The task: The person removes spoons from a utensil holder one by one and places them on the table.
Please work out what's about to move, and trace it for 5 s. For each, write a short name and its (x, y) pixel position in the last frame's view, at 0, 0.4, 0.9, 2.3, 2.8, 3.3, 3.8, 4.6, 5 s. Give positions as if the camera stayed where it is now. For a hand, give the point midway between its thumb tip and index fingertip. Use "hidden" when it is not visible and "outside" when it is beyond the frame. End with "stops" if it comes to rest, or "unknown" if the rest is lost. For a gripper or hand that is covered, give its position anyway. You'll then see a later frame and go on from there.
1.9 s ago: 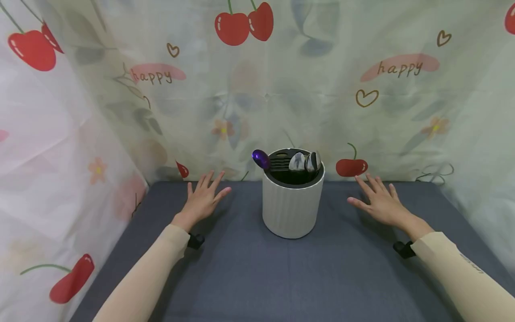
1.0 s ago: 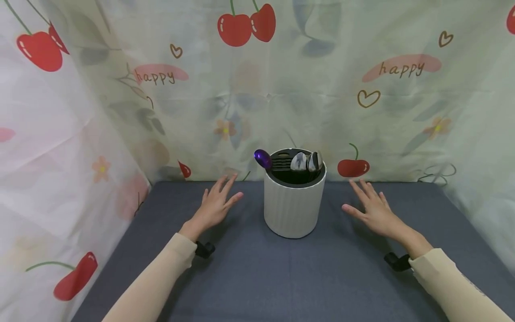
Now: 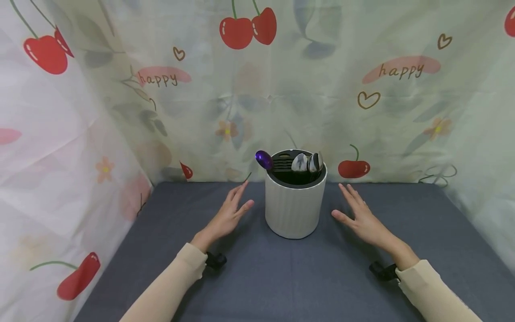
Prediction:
white ribbed utensil holder: (295, 196) (295, 196) (295, 196) (295, 196) (295, 196) (296, 196) (301, 196) (331, 196) (340, 198)
left hand: (251, 189) (253, 191) (258, 193) (270, 195) (271, 196) (271, 197) (276, 197) (303, 196) (311, 197)
right hand: (333, 197) (328, 199) (323, 201) (313, 201) (312, 202) (312, 202) (319, 202) (350, 201) (357, 204)

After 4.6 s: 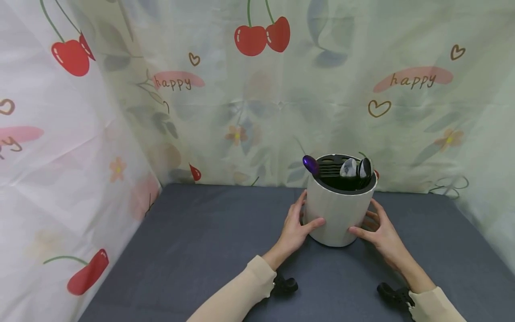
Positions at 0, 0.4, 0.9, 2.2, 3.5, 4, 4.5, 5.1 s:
white ribbed utensil holder: (339, 202) (348, 205) (352, 207) stops
left hand: (312, 201) (319, 203) (322, 206) (323, 207) (317, 202) (317, 200) (314, 196) (311, 190)
right hand: (358, 208) (365, 211) (368, 214) (377, 207) (382, 194) (376, 197) stops

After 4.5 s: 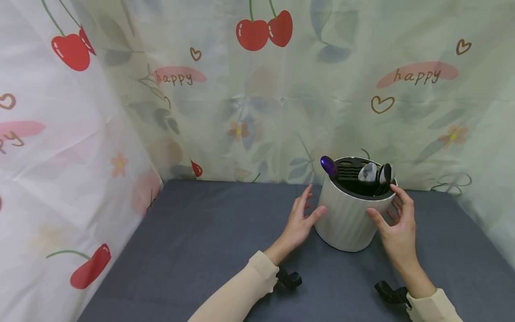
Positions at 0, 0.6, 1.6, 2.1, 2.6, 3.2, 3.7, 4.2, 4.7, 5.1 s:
purple metal spoon: (328, 166) (328, 166) (328, 166) (328, 166) (330, 166) (333, 164) (324, 151) (303, 150) (286, 148) (287, 172)
left hand: (316, 193) (313, 187) (319, 154) (319, 154) (325, 159) (329, 159) (317, 144) (290, 135) (269, 130) (279, 145)

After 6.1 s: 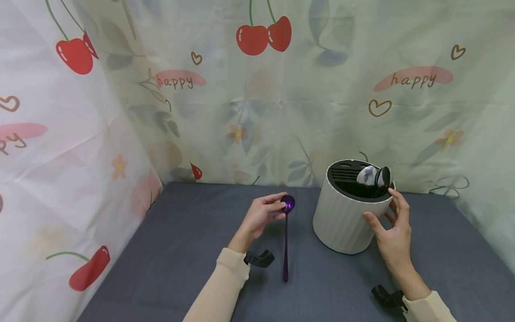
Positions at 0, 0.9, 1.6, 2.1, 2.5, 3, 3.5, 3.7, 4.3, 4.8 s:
purple metal spoon: (286, 234) (284, 247) (284, 248) stops
left hand: (284, 196) (282, 213) (282, 212) (277, 200) (279, 191) (285, 186) (290, 184) (295, 182) (316, 162) (332, 156)

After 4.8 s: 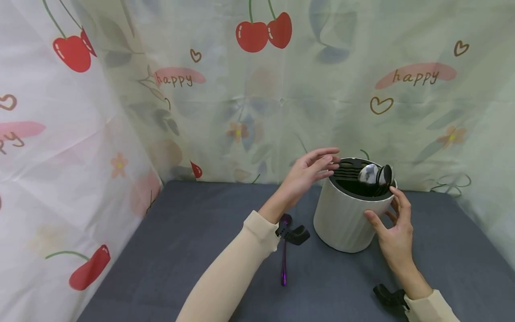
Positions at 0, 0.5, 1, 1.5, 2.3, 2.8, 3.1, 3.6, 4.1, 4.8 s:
silver spoon with white handle: (369, 174) (369, 174) (369, 174) (369, 174) (373, 178) (373, 175) (365, 165) (353, 163) (346, 162) (325, 158)
left hand: (333, 155) (347, 152) (360, 155) (366, 165) (370, 173) (370, 170) (363, 159) (348, 146) (336, 142) (307, 140)

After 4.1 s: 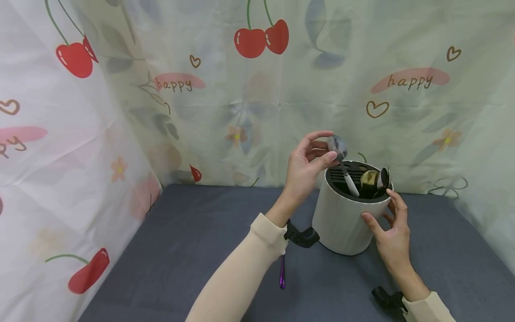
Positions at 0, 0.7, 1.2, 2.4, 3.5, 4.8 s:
silver spoon with white handle: (343, 165) (322, 161) (300, 162) (268, 198) (259, 243) (262, 253)
left hand: (332, 145) (304, 143) (278, 144) (260, 169) (263, 209) (263, 221)

